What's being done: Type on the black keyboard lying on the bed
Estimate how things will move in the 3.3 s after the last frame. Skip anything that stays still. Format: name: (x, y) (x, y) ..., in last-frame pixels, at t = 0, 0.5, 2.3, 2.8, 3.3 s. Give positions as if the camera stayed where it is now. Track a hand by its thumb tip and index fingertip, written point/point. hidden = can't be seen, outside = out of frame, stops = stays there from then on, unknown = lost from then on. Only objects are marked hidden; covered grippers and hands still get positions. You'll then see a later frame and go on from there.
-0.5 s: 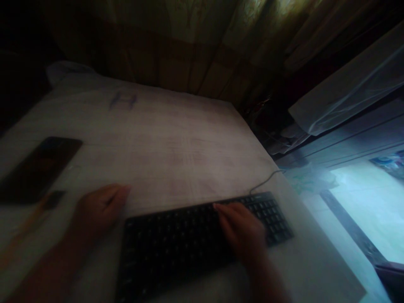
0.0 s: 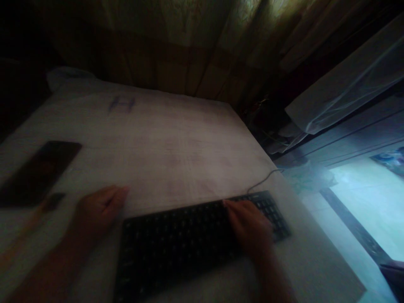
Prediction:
black wired keyboard: (202, 240) (205, 242) (184, 249) (181, 245) (180, 244)
left hand: (126, 193)/(121, 206) (117, 204)/(120, 210) unknown
right hand: (230, 208)/(224, 201) (282, 195)/(272, 193) (230, 205)/(220, 201) (229, 208)/(219, 204) (234, 207)/(224, 204)

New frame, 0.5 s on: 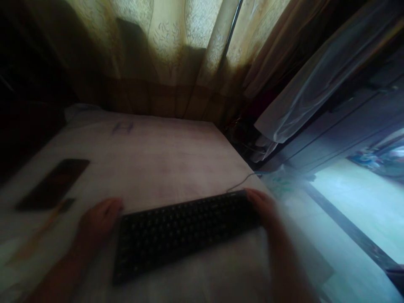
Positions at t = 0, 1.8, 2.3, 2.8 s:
black wired keyboard: (188, 231) (171, 237) stops
right hand: (247, 189)/(243, 190) (208, 200)/(200, 197) (208, 203)/(200, 201) (212, 202)/(204, 201)

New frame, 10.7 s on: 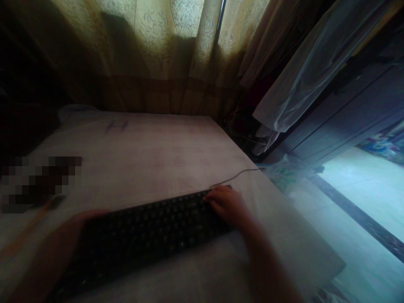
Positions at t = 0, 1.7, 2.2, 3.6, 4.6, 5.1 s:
left hand: (82, 217)/(103, 214) (84, 216)/(105, 217) (87, 217)/(105, 217) stops
right hand: (212, 200)/(205, 201) (207, 201)/(201, 203) (203, 204)/(196, 203) (208, 217)/(204, 220) (205, 209)/(200, 210) (199, 205)/(192, 204)

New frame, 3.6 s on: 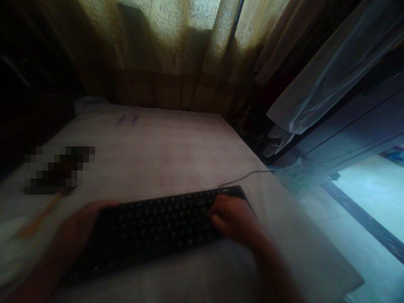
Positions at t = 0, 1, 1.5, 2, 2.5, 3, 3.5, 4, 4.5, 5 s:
right hand: (216, 216)/(211, 219) (212, 207)/(207, 208) (207, 203)/(199, 202) (209, 204)/(201, 202) (204, 207)/(195, 205) (210, 205)/(204, 203) (208, 210)/(202, 210) (212, 215)/(205, 217) (215, 221)/(206, 223) (206, 204)/(201, 205)

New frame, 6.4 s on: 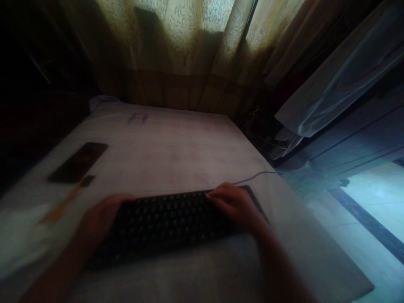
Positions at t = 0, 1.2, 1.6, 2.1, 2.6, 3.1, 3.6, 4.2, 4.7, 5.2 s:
right hand: (212, 197)/(207, 197) (213, 209)/(204, 210) (214, 211)/(206, 213) (215, 213)/(208, 215) (216, 217)/(209, 221) (216, 224)/(208, 228) (226, 225)/(217, 229) (229, 222)/(222, 226) (230, 221)/(223, 225) (233, 227)/(225, 230)

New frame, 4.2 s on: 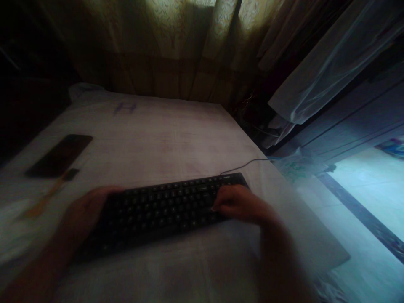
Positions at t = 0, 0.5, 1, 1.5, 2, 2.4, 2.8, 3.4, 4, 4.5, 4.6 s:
right hand: (220, 208)/(213, 212) (221, 208)/(214, 212) (224, 213)/(216, 216) (223, 220)/(218, 225) (217, 219)/(211, 224) (208, 221)/(200, 227) (207, 199)/(202, 200) (192, 189)/(185, 190) (197, 196)/(188, 197) (202, 202)/(192, 205) (202, 204)/(193, 207)

